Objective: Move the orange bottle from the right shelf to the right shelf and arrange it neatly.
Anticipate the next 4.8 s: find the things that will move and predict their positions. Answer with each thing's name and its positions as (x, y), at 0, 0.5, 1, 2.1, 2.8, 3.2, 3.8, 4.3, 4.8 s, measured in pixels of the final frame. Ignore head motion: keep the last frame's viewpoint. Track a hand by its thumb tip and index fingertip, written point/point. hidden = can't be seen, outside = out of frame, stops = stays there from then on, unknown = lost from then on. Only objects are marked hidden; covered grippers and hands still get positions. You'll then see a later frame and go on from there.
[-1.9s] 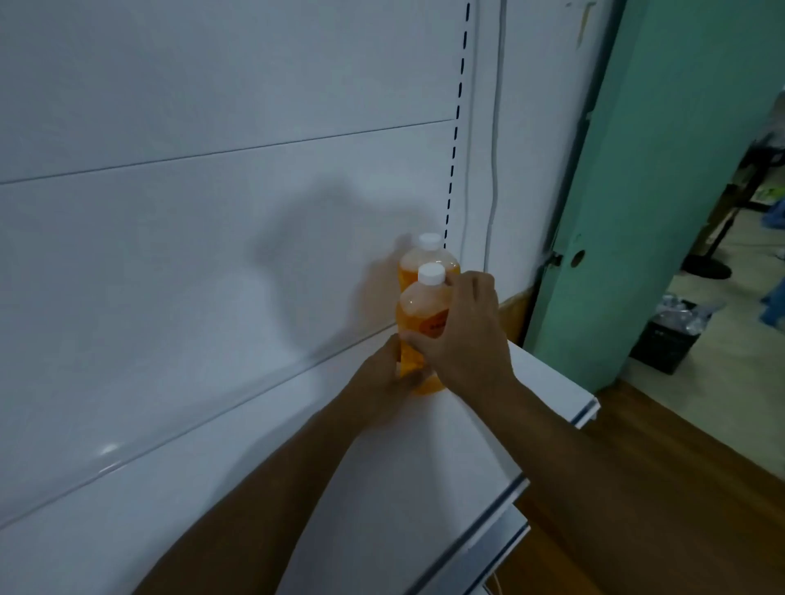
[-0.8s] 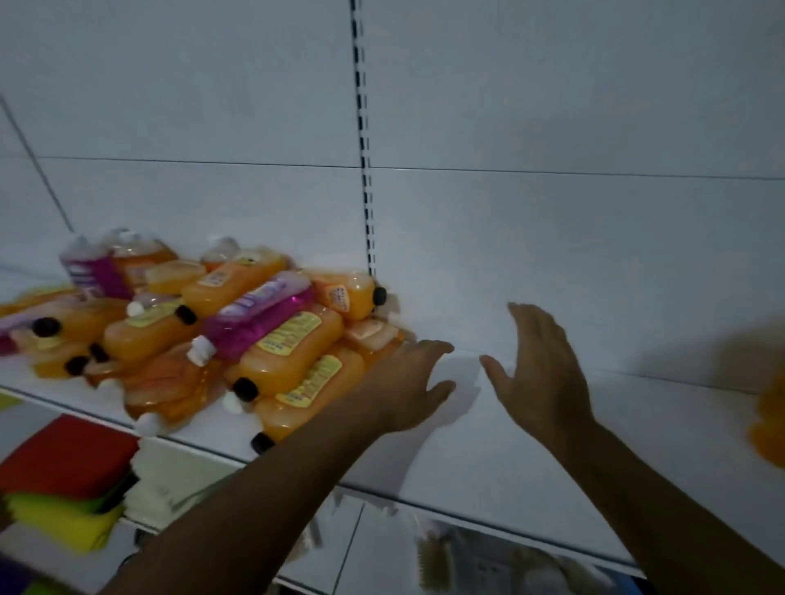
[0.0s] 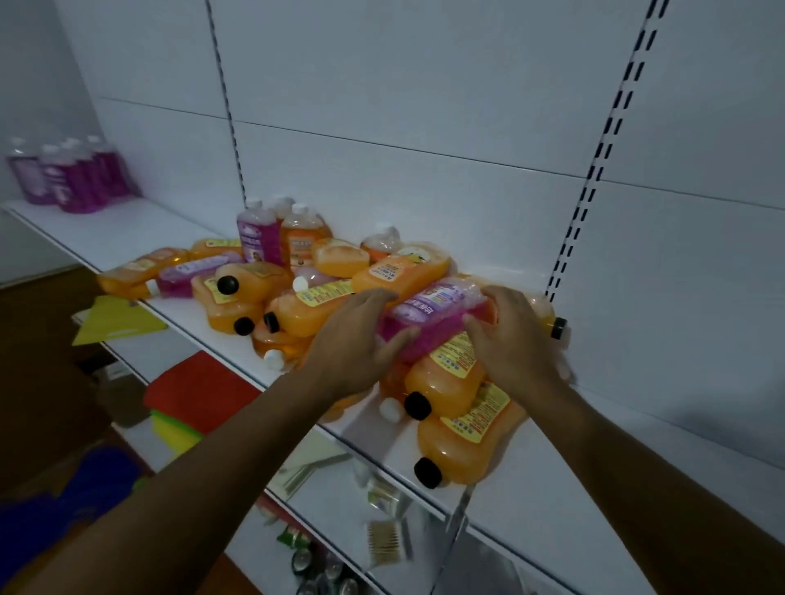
orange bottle with black cap: (341, 258) (341, 258) (341, 258) (333, 227) (262, 214) (172, 186) (182, 179) (196, 193) (208, 204)
left hand: (418, 325)/(399, 287) (302, 295)/(289, 271) (303, 259)/(304, 240) (330, 220)/(323, 210) (266, 203)/(250, 189) (169, 181)/(159, 163) (177, 178)/(177, 153) (188, 188)/(200, 172) (204, 205)/(213, 187)
right hand: (466, 311)/(482, 286) (386, 254)/(397, 232) (323, 235)/(351, 223) (307, 259)/(352, 223) (234, 257)/(284, 195) (175, 231)/(194, 188) (173, 197)/(197, 185) (193, 206)/(212, 201) (210, 216)/(220, 211)

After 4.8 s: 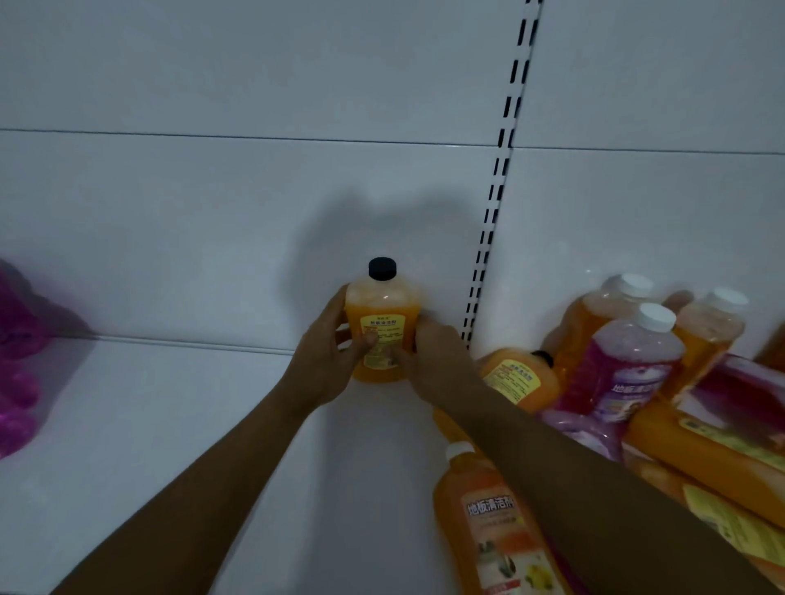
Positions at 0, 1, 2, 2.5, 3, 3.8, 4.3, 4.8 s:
orange bottle with white cap: (497, 534) (497, 534) (469, 547) (405, 469) (398, 432) outside hidden outside
left hand: (379, 330)/(365, 285) (462, 413)/(423, 403) (462, 433)/(429, 423) (425, 391)/(367, 336) (417, 408)/(374, 340) outside unknown
right hand: (387, 344)/(393, 325) (479, 388)/(475, 371) (462, 406)/(458, 367) (383, 475)/(389, 396) (382, 441)/(403, 377) outside unknown

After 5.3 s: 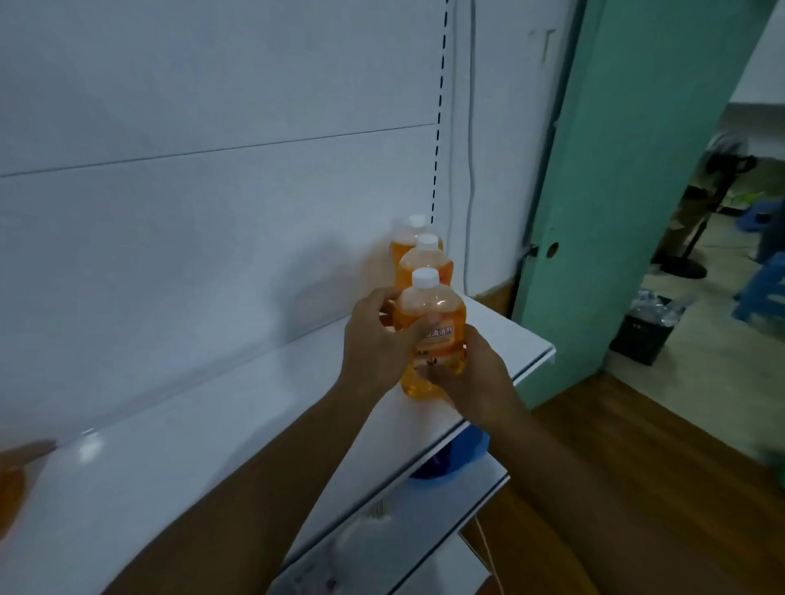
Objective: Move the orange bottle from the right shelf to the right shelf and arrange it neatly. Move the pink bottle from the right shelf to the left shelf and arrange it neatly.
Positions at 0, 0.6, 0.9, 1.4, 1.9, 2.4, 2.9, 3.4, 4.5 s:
orange bottle with white cap: (429, 336) (447, 314) (443, 319) hidden hidden hidden hidden hidden hidden
left hand: (435, 310)/(405, 289) (452, 308)/(409, 279) (354, 362)/(310, 334) outside outside outside unknown
right hand: (417, 366)/(433, 337) (439, 343)/(470, 320) (369, 390)/(382, 367) outside outside outside unknown

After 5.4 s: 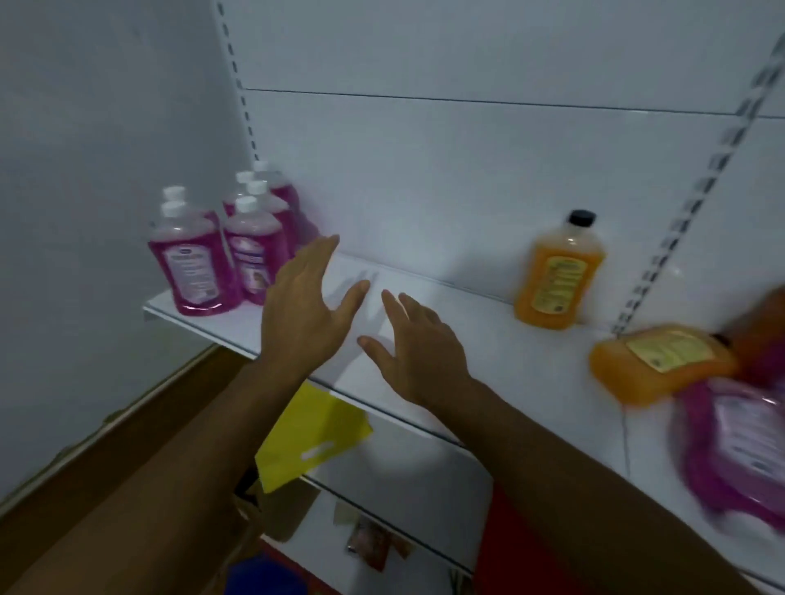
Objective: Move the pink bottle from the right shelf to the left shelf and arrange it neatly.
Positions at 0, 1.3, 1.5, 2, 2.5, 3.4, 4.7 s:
orange bottle with black cap: (662, 361) (617, 330) (591, 314) (634, 306) (621, 293) (609, 295) (609, 295)
pink bottle with white cap: (736, 451) (736, 451) (736, 451) (736, 451) (736, 451) (711, 449) (242, 277)
left hand: (367, 280)/(334, 237) (634, 360)/(602, 303) (607, 374)/(571, 290) (648, 347)/(660, 277) (643, 362)/(624, 302) (701, 381)/(697, 368) (247, 303)/(242, 293)
right hand: (361, 332)/(387, 286) (653, 337)/(697, 314) (619, 287)/(635, 295) (634, 301)/(669, 259) (628, 292)/(668, 243) (732, 514)/(705, 420) (228, 276)/(246, 233)

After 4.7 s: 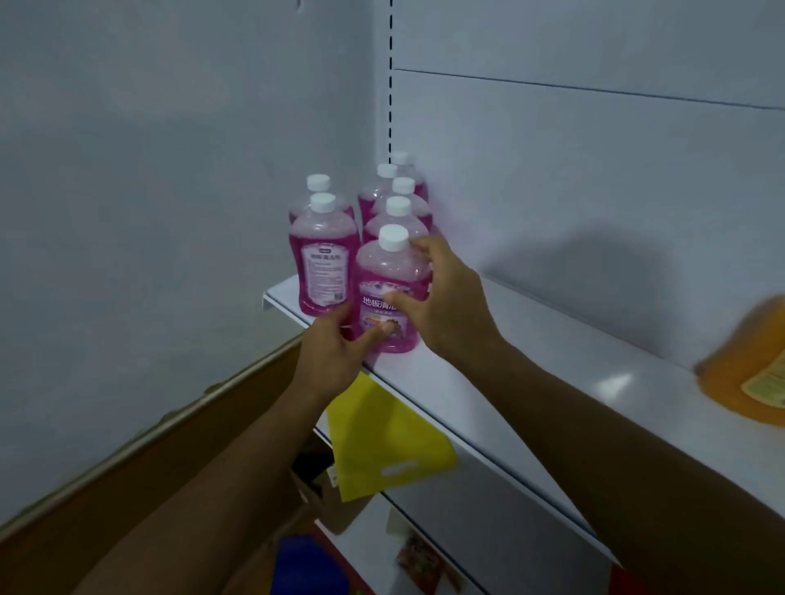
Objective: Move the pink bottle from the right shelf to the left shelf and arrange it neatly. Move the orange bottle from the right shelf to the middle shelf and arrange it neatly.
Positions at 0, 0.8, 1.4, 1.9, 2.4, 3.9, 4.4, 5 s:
pink bottle with white cap: outside outside outside outside outside (481, 252) stops
left hand: (391, 321)/(382, 306) (396, 359)/(360, 311) outside outside outside (486, 276)/(466, 259) (505, 297)/(457, 268) outside
right hand: (382, 292)/(408, 243) (413, 318)/(465, 254) outside outside outside (481, 258)/(499, 209) (495, 261)/(536, 207) outside

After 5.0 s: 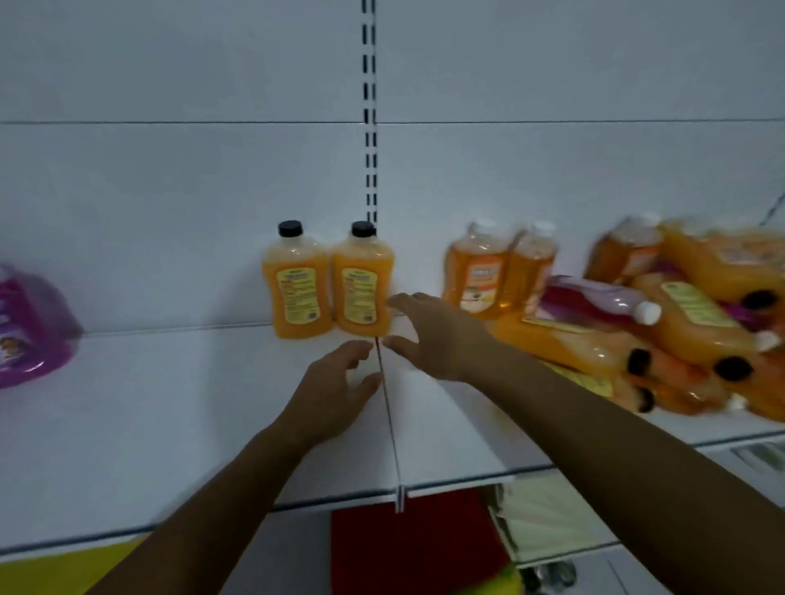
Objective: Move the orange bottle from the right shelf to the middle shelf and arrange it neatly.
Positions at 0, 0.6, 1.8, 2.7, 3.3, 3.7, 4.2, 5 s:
orange bottle with black cap: (567, 345) (563, 336) (270, 325) (275, 318) stops
orange bottle with black cap: (595, 389) (595, 389) hidden (569, 387) (484, 367) (364, 348) (330, 324) (341, 310)
left hand: (381, 369)/(375, 341) (520, 318)/(514, 308) (285, 357)/(269, 343) (531, 407)/(501, 334) (459, 382)/(444, 340) (314, 365)/(318, 362) (317, 362)/(312, 355) (421, 361)/(413, 355)
right hand: (382, 334)/(385, 293) (553, 351)/(567, 312) (269, 310)/(271, 255) (533, 382)/(537, 327) (478, 381)/(466, 326) (394, 338)/(385, 289) (332, 308)/(304, 272) (417, 303)/(394, 265)

